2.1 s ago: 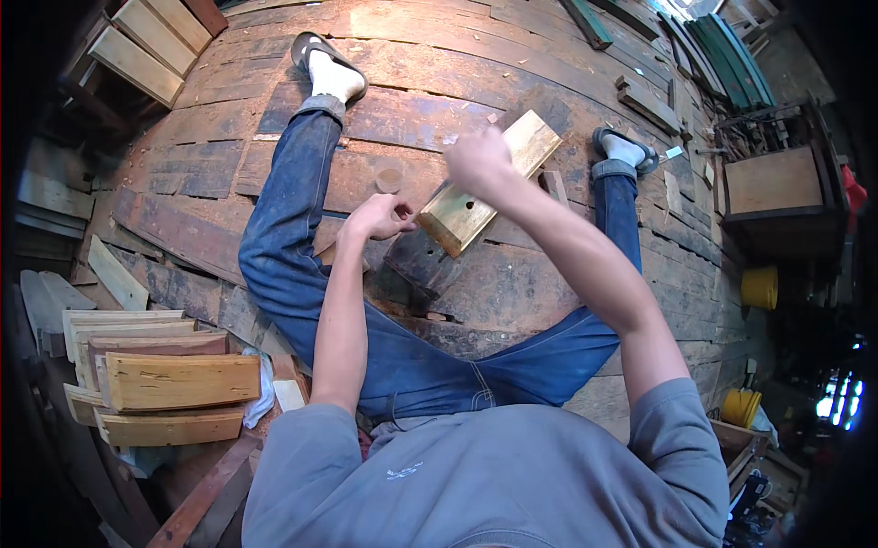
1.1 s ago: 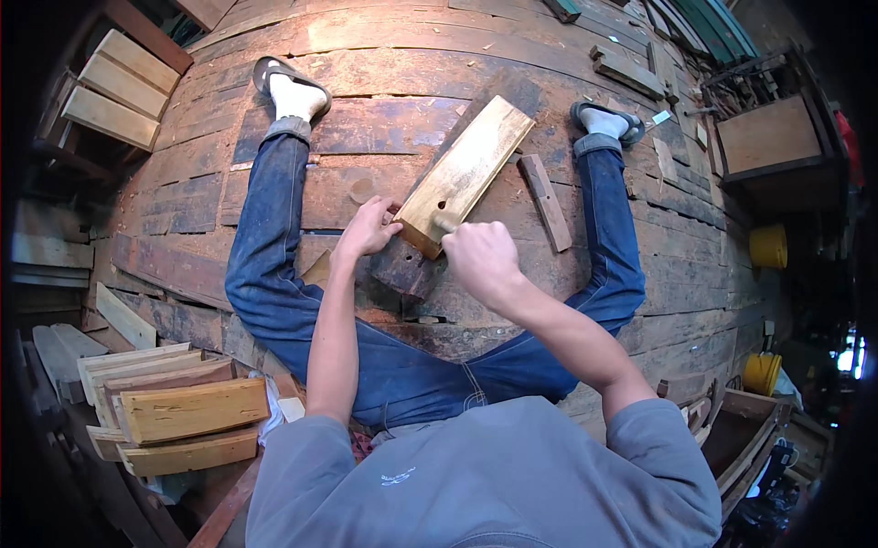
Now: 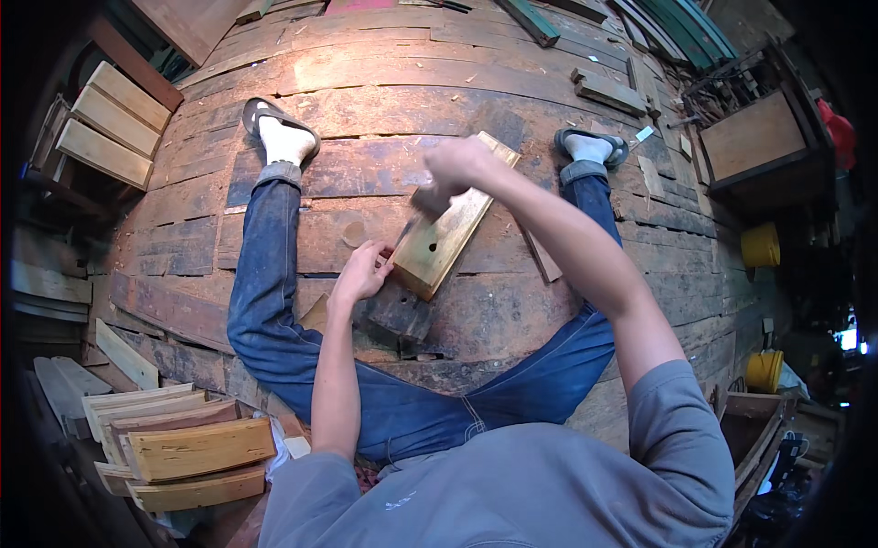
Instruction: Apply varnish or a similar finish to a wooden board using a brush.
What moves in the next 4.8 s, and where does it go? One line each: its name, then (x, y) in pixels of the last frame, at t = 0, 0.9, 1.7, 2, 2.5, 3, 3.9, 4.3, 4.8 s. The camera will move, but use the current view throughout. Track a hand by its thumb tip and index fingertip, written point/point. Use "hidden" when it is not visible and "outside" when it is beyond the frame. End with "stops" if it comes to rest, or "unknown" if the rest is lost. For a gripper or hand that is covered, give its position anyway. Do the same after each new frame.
light wooden board with a hole: (457, 215) (454, 219) (453, 217) (457, 213) (455, 216) (456, 214) (461, 208) (462, 206) (449, 196)
wooden-handled paintbrush: (434, 199) (432, 189) (437, 182) (487, 126) (456, 171) (477, 133) (500, 121) (525, 242) (491, 210)
left hand: (390, 266)/(393, 250) (391, 268)/(393, 253) (390, 266)/(392, 252) (390, 266)/(392, 252) (389, 267)/(391, 253) (390, 266)/(392, 252) (445, 286)/(411, 227) (435, 284)/(402, 223) (427, 269)/(391, 222)
right hand: (454, 198)/(449, 182) (454, 168)/(450, 162) (454, 167)/(455, 160) (490, 118)/(491, 116) (472, 157)/(466, 149) (477, 120)/(480, 119) (516, 134)/(521, 134) (537, 262)/(537, 267) (519, 225)/(514, 217)

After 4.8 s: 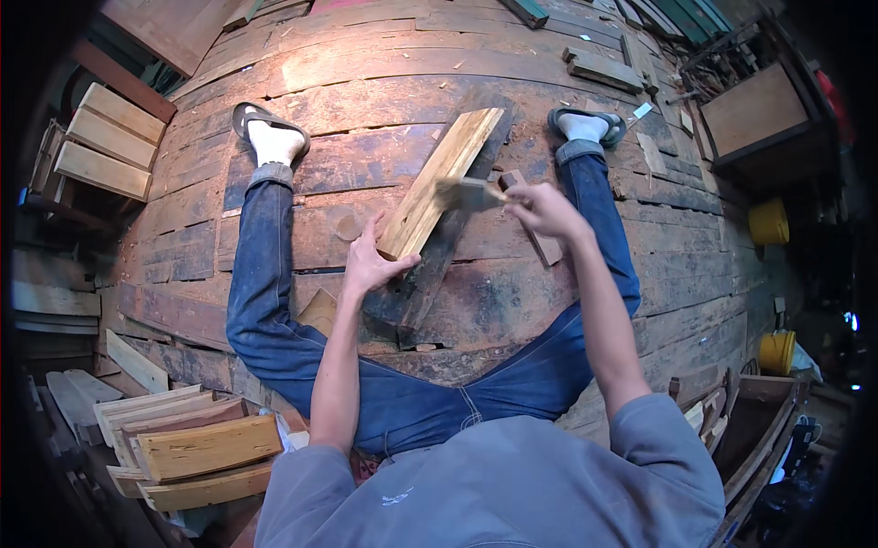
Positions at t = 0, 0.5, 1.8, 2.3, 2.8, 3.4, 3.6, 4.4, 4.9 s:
light wooden board with a hole: (438, 184) (439, 182) (438, 183) (438, 179) (442, 188) (447, 203) (445, 201) (445, 201) (452, 195)
wooden-handled paintbrush: (480, 195) (515, 105) (482, 175) (480, 187) (457, 264) (465, 260) (425, 318) (485, 259) (499, 264)
left hand: (418, 259)/(381, 213) (419, 259)/(383, 212) (413, 258)/(382, 211) (412, 255)/(380, 213) (419, 266)/(391, 212) (403, 271)/(391, 226) (386, 267)/(390, 226) (395, 263)/(386, 231) (424, 274)/(379, 230)
right hand: (510, 208)/(504, 200) (548, 116)/(549, 118) (509, 197)/(513, 199) (510, 207)/(509, 204) (490, 279)/(488, 276) (482, 286)/(484, 280) (456, 338)/(458, 330) (502, 282)/(503, 277) (520, 290)/(519, 280)

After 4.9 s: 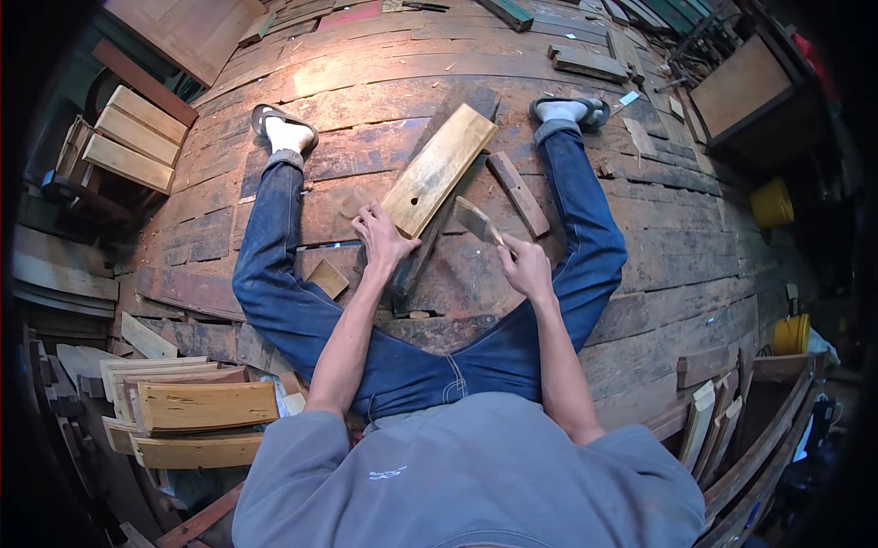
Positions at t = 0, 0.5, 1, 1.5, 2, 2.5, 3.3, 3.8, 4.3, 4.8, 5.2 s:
light wooden board with a hole: (439, 170) (443, 165) (433, 168) (444, 157) (439, 151) stops
wooden-handled paintbrush: (481, 225) (486, 192) (476, 194) (503, 195) (451, 179) (498, 109) (502, 104) (449, 144) (509, 100) (492, 109) (404, 180)
left hand: (417, 243)/(375, 203) (399, 232)/(377, 182) (410, 208)/(380, 194) (412, 211)/(402, 185) (400, 224)/(401, 185) (401, 224)/(401, 184) (394, 225)/(395, 185) (399, 224)/(395, 186) (394, 223)/(395, 186) (396, 221)/(392, 183) (385, 221)/(382, 193)
right hand: (502, 248)/(501, 240) (498, 216)/(502, 206) (491, 218)/(496, 209) (520, 219)/(524, 211) (489, 177)/(485, 178) (517, 110)/(521, 115) (523, 99)/(530, 101) (480, 148)/(461, 149) (530, 95)/(535, 95) (510, 110)/(518, 116) (431, 184)/(446, 190)

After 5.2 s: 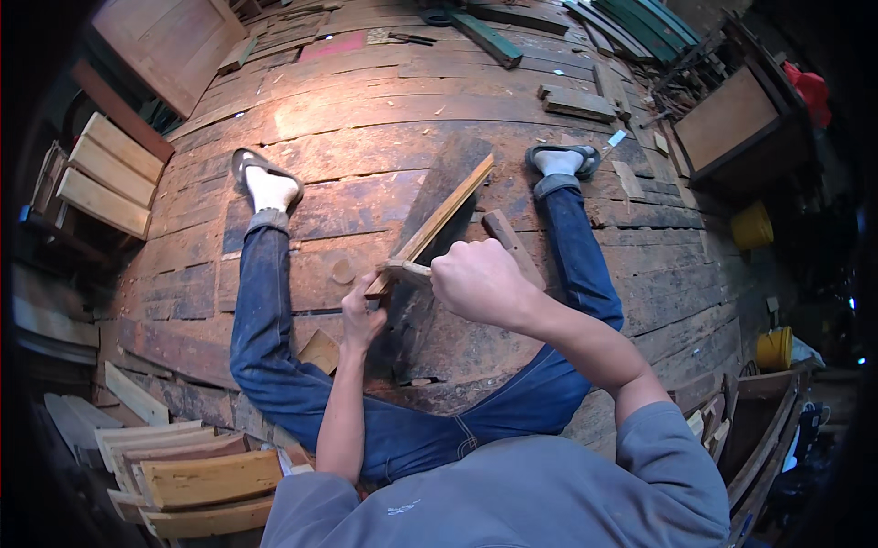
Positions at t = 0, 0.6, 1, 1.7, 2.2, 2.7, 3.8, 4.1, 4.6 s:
light wooden board with a hole: (435, 225) (432, 227) (426, 232) (430, 223) (422, 228) stops
wooden-handled paintbrush: (414, 271) (380, 314) (461, 215) (402, 282) (481, 177) (412, 256) (425, 238) (489, 160) (493, 162)
left hand: (386, 297)/(382, 268) (389, 301)/(387, 267) (395, 289)/(386, 260) (386, 296)/(376, 271) (387, 288)/(374, 264) (381, 287)/(364, 267) stops
right hand: (445, 278)/(459, 281) (412, 325)/(428, 325) (487, 216)/(499, 214) (434, 283)/(443, 286) (501, 182)/(504, 185) (445, 257)/(452, 259) (452, 247)/(458, 249) (511, 165)/(515, 164) (512, 172)/(509, 173)

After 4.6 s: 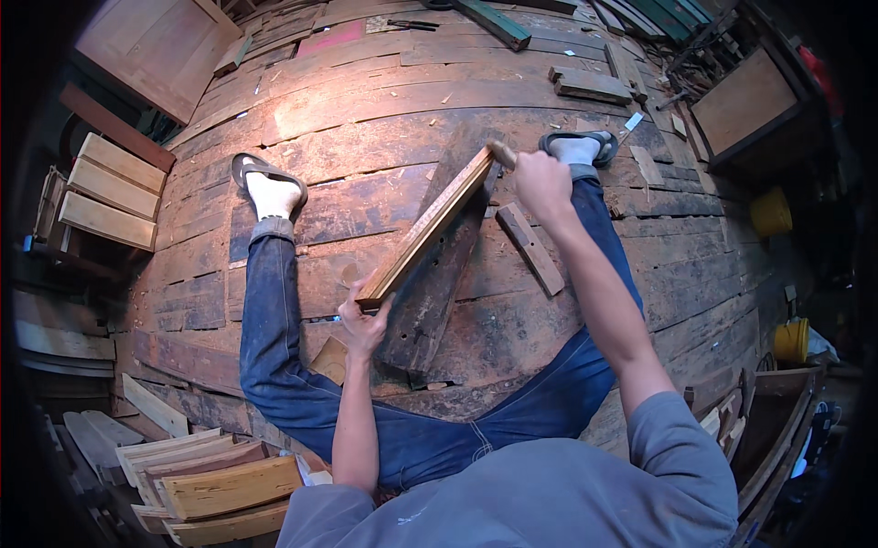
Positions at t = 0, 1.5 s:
light wooden board with a hole: (427, 227) (429, 261)
wooden-handled paintbrush: (505, 156) (508, 244)
left hand: (391, 296)/(374, 274) (414, 346)/(405, 352)
right hand: (526, 167)/(522, 167) (530, 259)/(527, 254)

